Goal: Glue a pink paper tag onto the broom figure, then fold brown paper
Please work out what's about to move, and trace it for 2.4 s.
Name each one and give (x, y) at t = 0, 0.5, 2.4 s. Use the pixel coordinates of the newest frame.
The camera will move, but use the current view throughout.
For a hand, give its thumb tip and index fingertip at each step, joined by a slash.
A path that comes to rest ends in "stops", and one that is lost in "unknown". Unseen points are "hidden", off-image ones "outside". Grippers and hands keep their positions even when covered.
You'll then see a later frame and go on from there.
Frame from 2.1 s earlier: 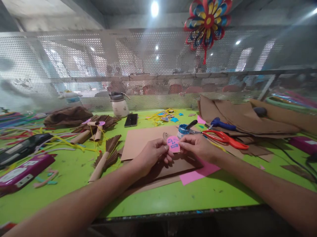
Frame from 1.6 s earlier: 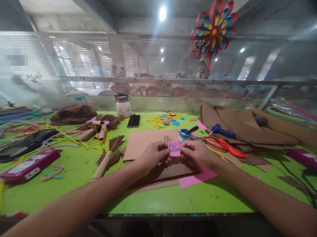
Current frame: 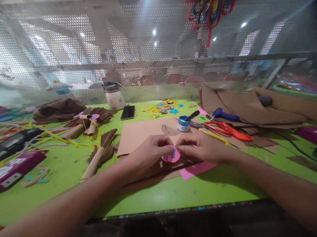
pink paper tag with blue writing: (171, 155) (171, 150) (154, 125)
scissors with yellow and red handles: (208, 130) (208, 130) (202, 133)
left hand: (179, 151)/(175, 152) (176, 146)/(173, 148) (159, 121)/(159, 124)
right hand: (179, 150)/(178, 154) (180, 148)/(178, 152) (211, 137)/(200, 122)

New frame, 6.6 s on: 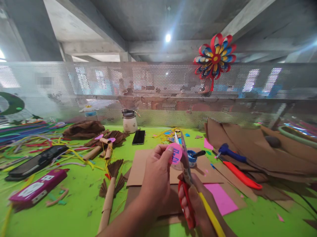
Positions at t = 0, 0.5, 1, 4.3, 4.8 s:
pink paper tag with blue writing: (175, 154) (174, 154) (172, 153) (168, 154) (168, 154)

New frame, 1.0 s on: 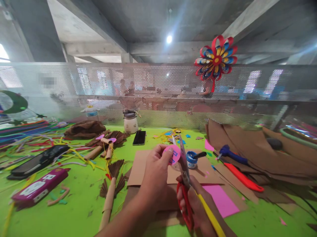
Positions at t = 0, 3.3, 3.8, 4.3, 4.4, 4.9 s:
pink paper tag with blue writing: (173, 154) (170, 155) (169, 155) (167, 154) stops

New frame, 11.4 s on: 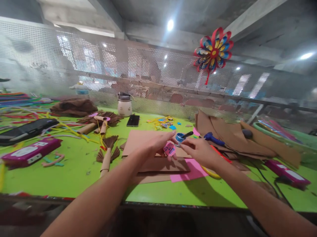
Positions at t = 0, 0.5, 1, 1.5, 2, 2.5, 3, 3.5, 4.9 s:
pink paper tag with blue writing: (169, 149) (170, 150) (176, 143) (175, 144) (177, 144) (176, 154) (176, 154) (174, 153) (168, 159)
brown paper broom figure: (107, 155) (107, 155) (107, 155) (107, 155) (107, 155) (107, 155) (104, 162) hidden (161, 130)
left hand: (177, 132)/(180, 146) (179, 133)/(182, 150) (171, 143)/(172, 145) (174, 144)/(171, 146) (174, 142)/(173, 142) (108, 153)/(98, 163) (110, 164)/(103, 161) unknown
right hand: (182, 146)/(182, 150) (175, 148)/(177, 152) (180, 142)/(181, 147) (179, 146)/(180, 149) (181, 146)/(182, 149) (179, 154)/(182, 159) (178, 155)/(180, 158) (178, 153)/(180, 156) (190, 142)/(194, 148)

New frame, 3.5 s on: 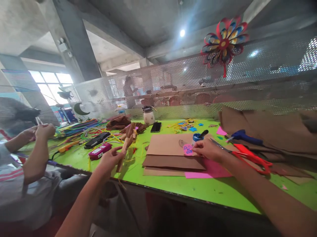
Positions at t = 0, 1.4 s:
pink paper tag with blue writing: (188, 150) (181, 155)
right hand: (192, 150)/(195, 153) (205, 140)/(210, 145)

